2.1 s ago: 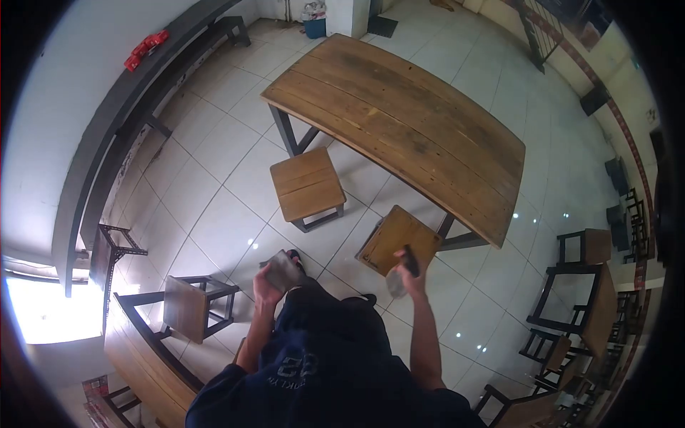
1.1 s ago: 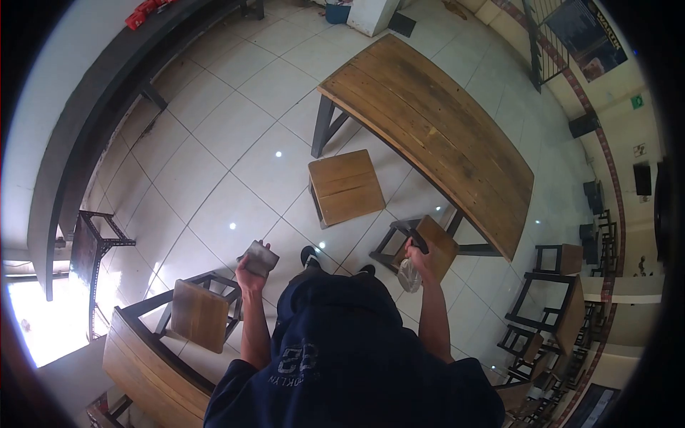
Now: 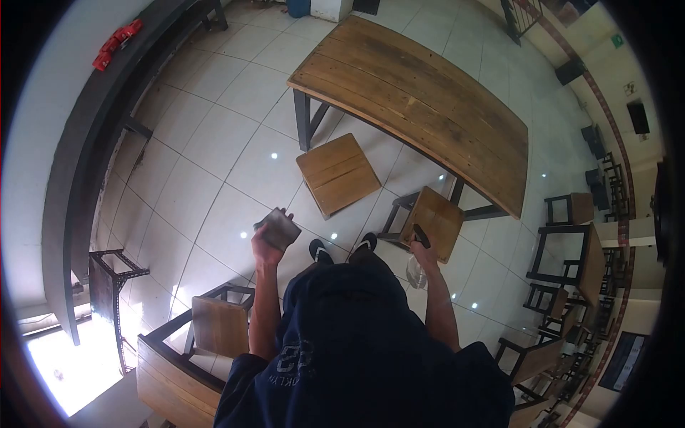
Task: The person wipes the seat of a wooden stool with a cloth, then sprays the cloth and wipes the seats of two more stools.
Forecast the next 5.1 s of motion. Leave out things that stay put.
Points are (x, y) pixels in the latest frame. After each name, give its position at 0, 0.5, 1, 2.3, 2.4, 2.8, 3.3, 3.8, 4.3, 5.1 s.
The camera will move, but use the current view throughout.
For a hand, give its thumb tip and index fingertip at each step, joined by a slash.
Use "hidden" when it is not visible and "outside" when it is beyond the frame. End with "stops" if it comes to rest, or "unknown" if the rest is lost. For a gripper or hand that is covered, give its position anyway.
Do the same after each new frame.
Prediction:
grey cloth: (279, 230) (293, 219) (300, 205) (358, 163) (368, 153) (350, 143) (307, 136) (320, 140) (354, 117) (377, 109)
clear spray bottle with black trigger: (417, 263) (408, 259) (412, 219) (465, 127) stops
left hand: (266, 224)/(278, 209) (280, 213)/(294, 199) (286, 198)/(297, 184) (352, 154)/(357, 147) (367, 146)/(370, 141) (345, 137)/(348, 132) (296, 146)/(313, 154) (314, 141)/(321, 133) (353, 115)/(354, 108) (367, 114)/(369, 108)
right hand: (413, 244)/(411, 240) (402, 246)/(398, 243) (406, 205)/(403, 203) (468, 138)/(480, 142) (441, 146)/(445, 143) (357, 149)/(359, 143) (309, 141)/(308, 129) (328, 125)/(331, 98) (360, 120)/(357, 121) (403, 113)/(377, 100)

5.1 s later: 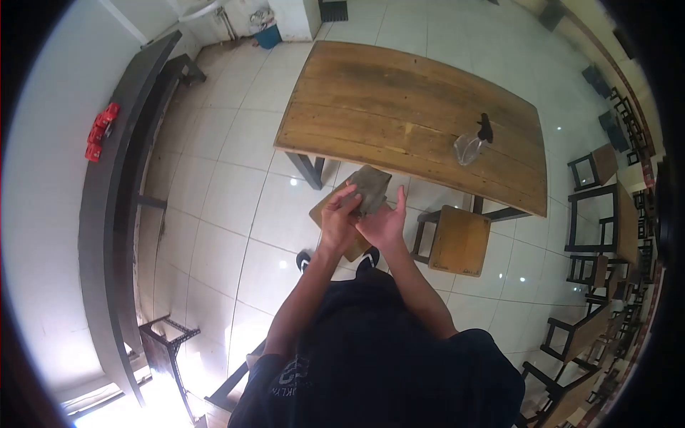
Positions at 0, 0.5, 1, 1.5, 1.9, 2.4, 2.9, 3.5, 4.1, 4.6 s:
grey cloth: (367, 189) (351, 214) (353, 178) (320, 223) (366, 191) (326, 230) (353, 182) (340, 230) (340, 227) (358, 205)
left hand: (357, 199)/(358, 188) (337, 233)/(335, 226) (303, 210)/(315, 211) (303, 210)/(316, 214) (311, 211)/(316, 215) stops
right hand: (397, 185)/(364, 179) (353, 206)/(353, 205) (350, 184)/(347, 172) (320, 231)/(312, 220) (366, 196)/(366, 188) (327, 239)/(318, 227) (353, 187)/(351, 176) (342, 235)/(342, 230) (339, 237)/(333, 223) (356, 202)/(359, 199)

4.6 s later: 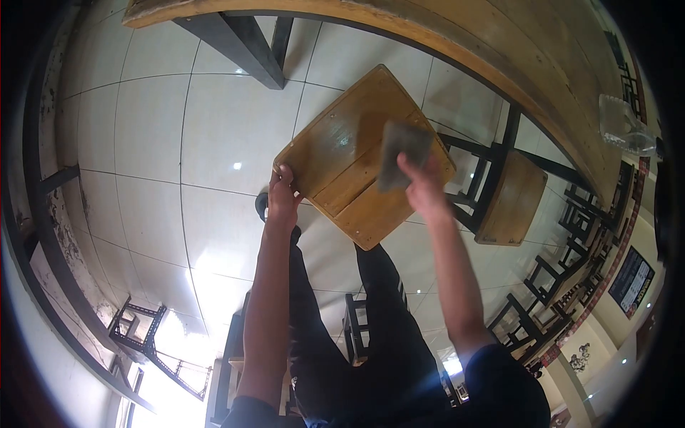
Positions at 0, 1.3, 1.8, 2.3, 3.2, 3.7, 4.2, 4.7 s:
grey cloth: (402, 155) (437, 142) (346, 236) (472, 176) (399, 260) (447, 181) (419, 198) (357, 260)
left hand: (282, 162)/(292, 159) (279, 167)/(300, 163) (277, 164)/(298, 159) (313, 194)/(312, 188) (310, 194)/(314, 184) (310, 194)/(307, 186) (312, 195)/(311, 189) (313, 192)/(304, 187)
right hand: (402, 153)/(401, 137) (440, 158)/(443, 132) (339, 253)/(330, 231) (470, 178)/(478, 169) (397, 260)/(402, 246) (429, 179)/(467, 169) (406, 204)/(415, 187) (371, 255)/(367, 249)

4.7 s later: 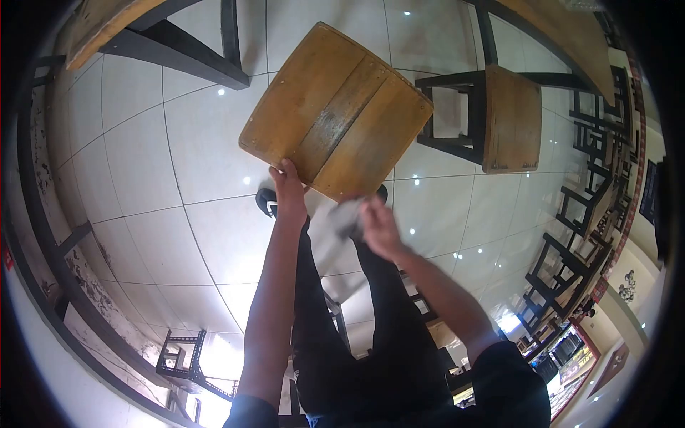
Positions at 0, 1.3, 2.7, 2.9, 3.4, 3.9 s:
grey cloth: (348, 216) (329, 48) (287, 168) (376, 95) (396, 91) (402, 130)
left hand: (282, 158)/(279, 160) (270, 155)/(258, 149) (253, 156)/(264, 149) (288, 171)/(298, 170) (268, 158)/(274, 159) (252, 112)/(256, 117)
right hand: (360, 207)/(356, 202) (323, 49)/(321, 31) (287, 169)/(279, 165) (370, 77)/(373, 75) (380, 77)/(394, 82) (392, 106)/(400, 113)

